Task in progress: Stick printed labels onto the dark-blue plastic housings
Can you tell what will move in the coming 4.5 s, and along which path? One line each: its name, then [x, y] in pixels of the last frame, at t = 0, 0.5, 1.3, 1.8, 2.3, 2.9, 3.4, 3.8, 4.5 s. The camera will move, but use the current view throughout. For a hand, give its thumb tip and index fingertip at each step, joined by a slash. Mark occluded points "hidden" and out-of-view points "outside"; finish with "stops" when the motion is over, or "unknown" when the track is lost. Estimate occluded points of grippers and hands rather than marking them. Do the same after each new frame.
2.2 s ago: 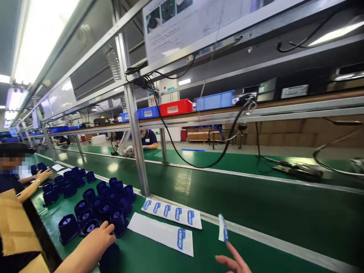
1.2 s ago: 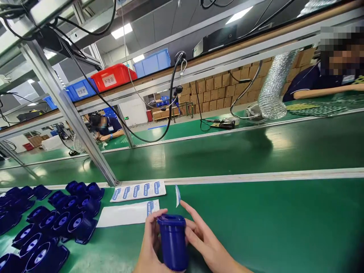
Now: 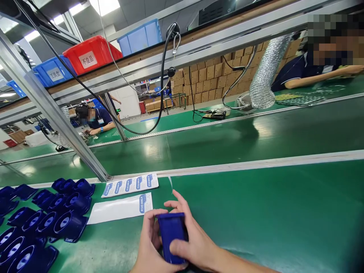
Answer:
dark-blue plastic housing: [172, 237] [164, 230] [167, 231] [150, 216] [150, 218] [154, 222] stops
blue and white printed label: [171, 184] [174, 180] [169, 185] [174, 189] [172, 216] [175, 219] [172, 223] stops
left hand: [185, 262]/[161, 213] [177, 251]/[152, 208] [174, 237]/[162, 214] [158, 230]/[139, 198] [158, 235]/[145, 202] [164, 240]/[150, 206] [165, 242]/[152, 204] stops
right hand: [167, 252]/[173, 194] [175, 209]/[177, 186] [165, 226]/[169, 193] [172, 219]/[177, 197] [175, 210]/[176, 201] [176, 209]/[187, 221] [173, 213]/[187, 224] stops

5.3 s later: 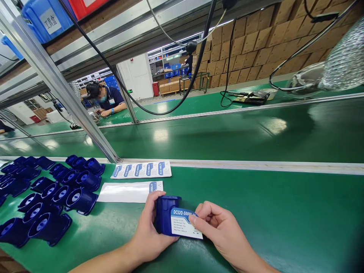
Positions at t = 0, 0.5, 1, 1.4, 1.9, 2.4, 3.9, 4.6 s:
dark-blue plastic housing: [167, 215] [167, 215] [167, 216] [167, 215] [167, 215] [167, 216] [168, 216] [177, 224]
blue and white printed label: [187, 223] [187, 222] [186, 223] [187, 222] [186, 223] [186, 223] [185, 223] [191, 234]
left hand: [179, 236]/[164, 195] [178, 236]/[164, 195] [179, 235]/[164, 195] [179, 236]/[165, 196] [180, 236]/[165, 196] [179, 235]/[165, 196] [180, 236]/[164, 196] [187, 240]/[174, 209]
right hand: [188, 213]/[202, 225] [190, 213]/[202, 225] [188, 214]/[202, 226] [189, 214]/[202, 226] [188, 214]/[202, 226] [187, 215]/[202, 227] [187, 214]/[198, 224] [181, 226]/[178, 203]

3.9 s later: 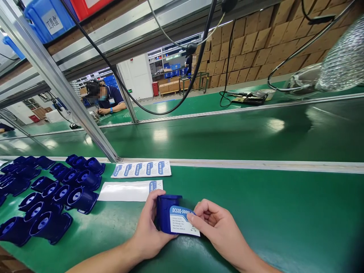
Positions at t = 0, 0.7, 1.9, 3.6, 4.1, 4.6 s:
dark-blue plastic housing: [168, 214] [177, 222] [179, 223] hidden hidden [169, 220]
blue and white printed label: [184, 221] [191, 232] [191, 230] hidden hidden [176, 219]
left hand: [179, 234]/[164, 195] [187, 238]/[174, 207] [184, 242]/[174, 205] unknown
right hand: [186, 212]/[197, 222] [180, 224]/[178, 201] [181, 248]/[179, 204] unknown

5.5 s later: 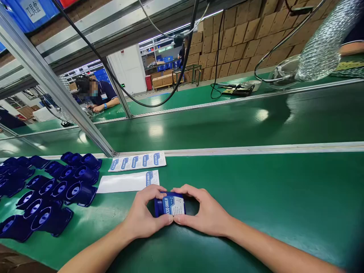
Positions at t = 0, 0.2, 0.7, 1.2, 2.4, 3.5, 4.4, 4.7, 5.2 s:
dark-blue plastic housing: [169, 206] [169, 207] [170, 208] [169, 207] [170, 212] [175, 221] [174, 218] [178, 224] [178, 226]
blue and white printed label: [173, 206] [174, 210] [174, 210] [173, 209] [174, 216] [180, 229] [179, 222] [184, 236] [182, 233]
left hand: [171, 218]/[164, 202] [172, 221]/[165, 204] [173, 222]/[164, 207] [173, 222]/[164, 205] [171, 203]/[164, 199] [168, 207]/[170, 202] [164, 212]/[168, 191] [169, 225]/[172, 197] [171, 216]/[168, 189]
right hand: [175, 218]/[172, 196] [176, 221]/[173, 201] [176, 223]/[177, 204] [176, 224]/[177, 204] [175, 219]/[178, 209] [169, 214]/[186, 211] [170, 236]/[173, 216] [166, 224]/[177, 220] [186, 226]/[181, 210]

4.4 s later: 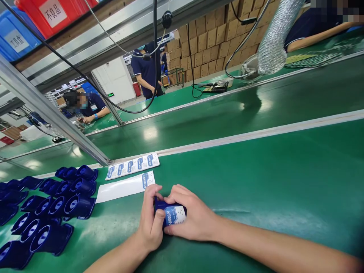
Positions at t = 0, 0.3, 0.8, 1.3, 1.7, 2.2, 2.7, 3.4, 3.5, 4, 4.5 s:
dark-blue plastic housing: [169, 212] [173, 217] [174, 219] [175, 197] [170, 204] [168, 209] [168, 209] [164, 206] [165, 206] [168, 200] [167, 202]
blue and white printed label: [175, 215] [179, 227] [178, 224] [179, 201] [169, 208] [168, 217] [165, 218] [162, 215] [162, 212] [169, 204] [166, 208]
left hand: [158, 208]/[161, 189] [164, 218]/[165, 192] [166, 210]/[161, 186] [150, 204]/[152, 178] [157, 199]/[159, 184] [162, 206]/[160, 192] [169, 205]/[159, 188] [160, 206]/[154, 180] [162, 202]/[154, 180] [182, 233]/[152, 180] [181, 217]/[154, 179]
right hand: [168, 231]/[169, 211] [163, 218]/[173, 214] [180, 217]/[176, 205] [180, 188]/[164, 188] [178, 198]/[163, 199] [176, 209]/[163, 206] [173, 210]/[163, 202] [171, 203]/[160, 196] [170, 203]/[160, 196] [174, 193]/[164, 196] [172, 191]/[163, 190]

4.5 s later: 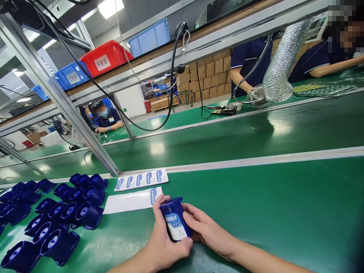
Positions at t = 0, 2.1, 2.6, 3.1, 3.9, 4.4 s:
dark-blue plastic housing: [176, 220] hidden hidden [210, 182] stops
blue and white printed label: [175, 226] hidden hidden [215, 185] stops
dark-blue plastic housing: [59, 245] [59, 245] [61, 251] [180, 222] [178, 218] [191, 230]
blue and white printed label: [156, 194] hidden hidden hidden [178, 182] [181, 178]
left hand: [190, 239]/[163, 195] [156, 208]/[154, 193] [66, 258]/[66, 232] [179, 234]/[165, 206] [197, 246]/[172, 201] [194, 238]/[186, 201]

